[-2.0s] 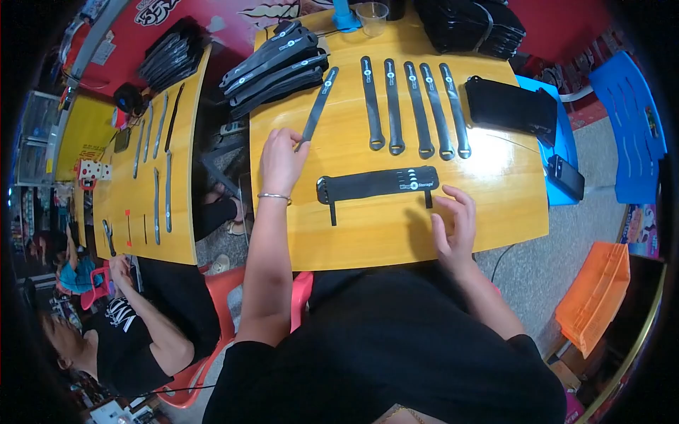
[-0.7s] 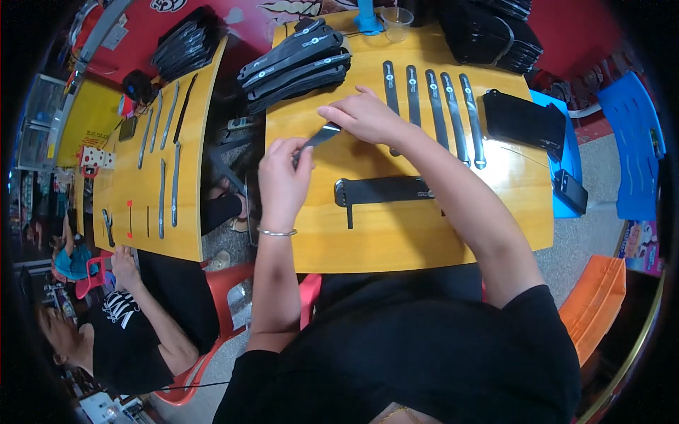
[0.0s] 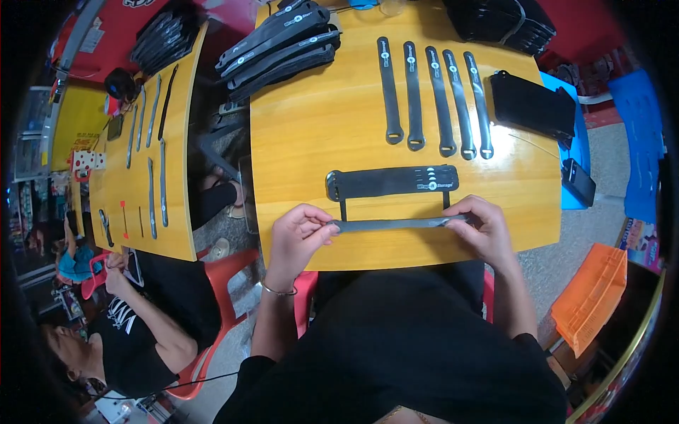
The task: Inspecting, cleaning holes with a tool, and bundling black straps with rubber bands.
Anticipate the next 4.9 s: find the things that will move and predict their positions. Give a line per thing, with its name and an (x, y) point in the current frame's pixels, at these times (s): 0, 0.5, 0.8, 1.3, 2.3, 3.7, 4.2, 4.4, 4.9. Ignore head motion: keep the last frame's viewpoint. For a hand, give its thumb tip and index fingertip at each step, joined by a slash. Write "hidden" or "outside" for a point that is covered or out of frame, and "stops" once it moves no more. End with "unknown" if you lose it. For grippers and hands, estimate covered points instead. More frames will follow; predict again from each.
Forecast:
black strap with white logo: (393, 224) (393, 198) (391, 197) (392, 194) (392, 193) (396, 190) stops
left hand: (332, 223)/(334, 216) (331, 198)/(330, 194) stops
right hand: (453, 220)/(448, 213) (460, 198)/(454, 189) (459, 193)/(453, 184) (458, 191)/(453, 185) (456, 189)/(455, 177) (454, 185)/(464, 184) stops

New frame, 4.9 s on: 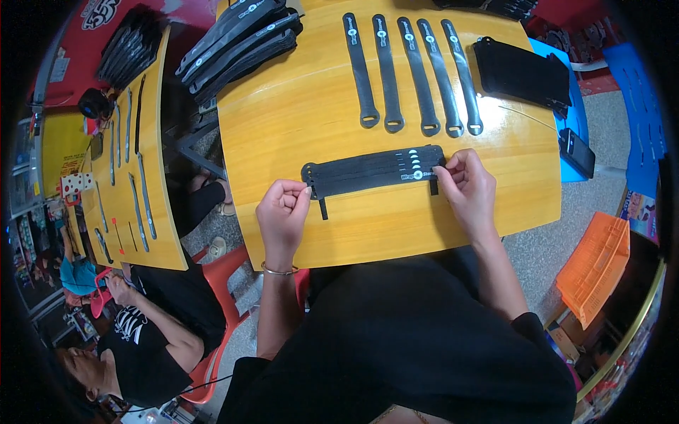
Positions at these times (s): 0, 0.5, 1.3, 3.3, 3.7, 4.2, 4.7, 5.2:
black strap with white logo: (359, 69) (359, 69) (359, 69) (312, 87) (377, 222) (385, 217) (375, 196) (375, 189)
left hand: (309, 187)/(305, 187) (309, 186)/(306, 187) (309, 187)/(306, 187) (306, 126)/(292, 119) (336, 220)/(339, 210) (320, 224)/(326, 209) (311, 198)/(310, 191) (314, 192)/(309, 190)
right hand: (442, 166)/(454, 165) (440, 165)/(454, 164) (442, 166)/(456, 161) (422, 198)/(425, 175) (400, 216)/(392, 169) (434, 206)/(429, 200) (444, 185)/(445, 176) (442, 179)/(447, 170)

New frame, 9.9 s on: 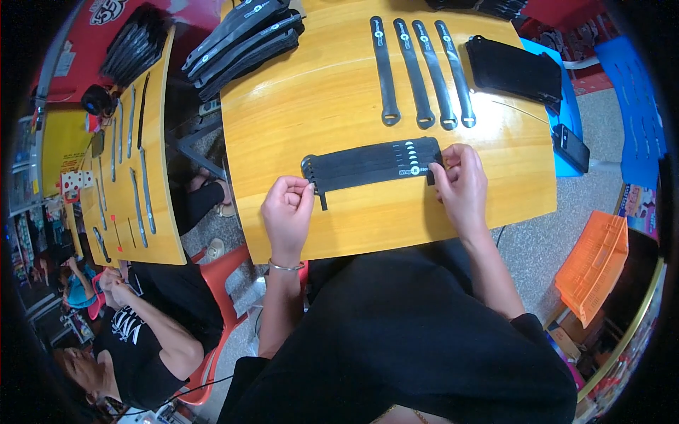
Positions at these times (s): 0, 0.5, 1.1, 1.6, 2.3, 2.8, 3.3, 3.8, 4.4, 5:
black strap with white logo: (384, 70) (384, 70) (384, 70) (340, 68) (379, 172) (388, 210) (385, 198) (377, 186) stops
left hand: (313, 184)/(308, 183) (319, 197)/(309, 184) (369, 175)/(354, 146) (346, 104)/(321, 75) (348, 173)/(353, 163) (331, 215)/(334, 203) (320, 205)/(326, 193) (318, 192)/(312, 186) (316, 190)/(312, 184) unknown
right hand: (438, 163)/(450, 153) (428, 179)/(430, 159) (438, 194)/(448, 159) (420, 159)/(423, 132) (414, 166)/(408, 122) (433, 205)/(428, 196) (447, 190)/(444, 182) (448, 178)/(449, 168) (443, 175)/(447, 167) (440, 172)/(445, 165)

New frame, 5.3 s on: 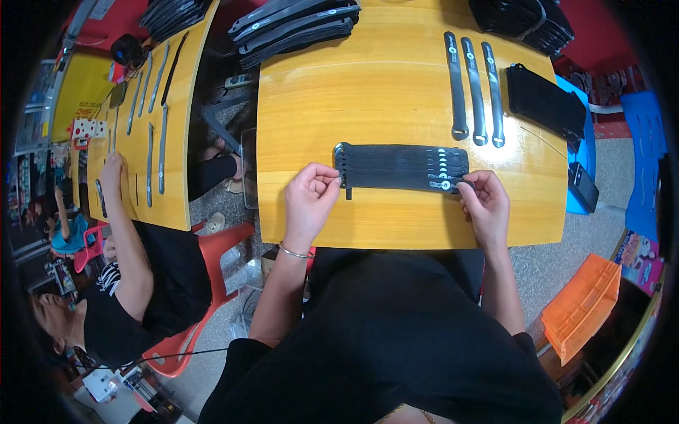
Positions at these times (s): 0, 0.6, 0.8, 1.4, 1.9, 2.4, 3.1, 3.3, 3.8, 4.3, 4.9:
black strap with white logo: (457, 85) (457, 85) (457, 85) (457, 85) (457, 85) (457, 85) (457, 85) (457, 85) (457, 85) (420, 80) (434, 209)
left hand: (341, 178)/(339, 173) (339, 178)/(336, 173) (338, 178)/(336, 173) (338, 179)/(336, 174) (338, 178)/(336, 173) (338, 180)/(336, 173) (359, 194)/(361, 172) (391, 214)/(389, 172) (389, 192)/(391, 166) (400, 168)/(392, 145) (373, 211)/(378, 205)
right hand: (463, 182)/(469, 177) (459, 179)/(471, 175) (458, 178)/(474, 177) (458, 178)/(475, 178) (458, 177)/(476, 177) (458, 178)/(477, 176) (446, 196)/(453, 173) (390, 228)/(400, 186) (483, 170)/(487, 149) (427, 95)/(432, 81) (465, 211)/(477, 203)

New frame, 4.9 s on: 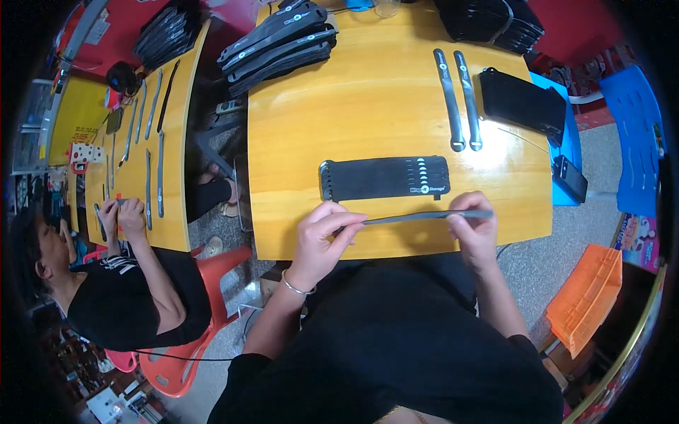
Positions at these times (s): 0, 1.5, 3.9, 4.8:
black strap with white logo: (417, 215) (386, 197) stops
left hand: (359, 222)/(364, 216) (329, 197)/(326, 195) (328, 198)/(324, 195) (338, 206)/(334, 187)
right hand: (448, 214)/(458, 206) (449, 193)/(452, 185) (446, 190)/(454, 187) (445, 200)/(443, 186)

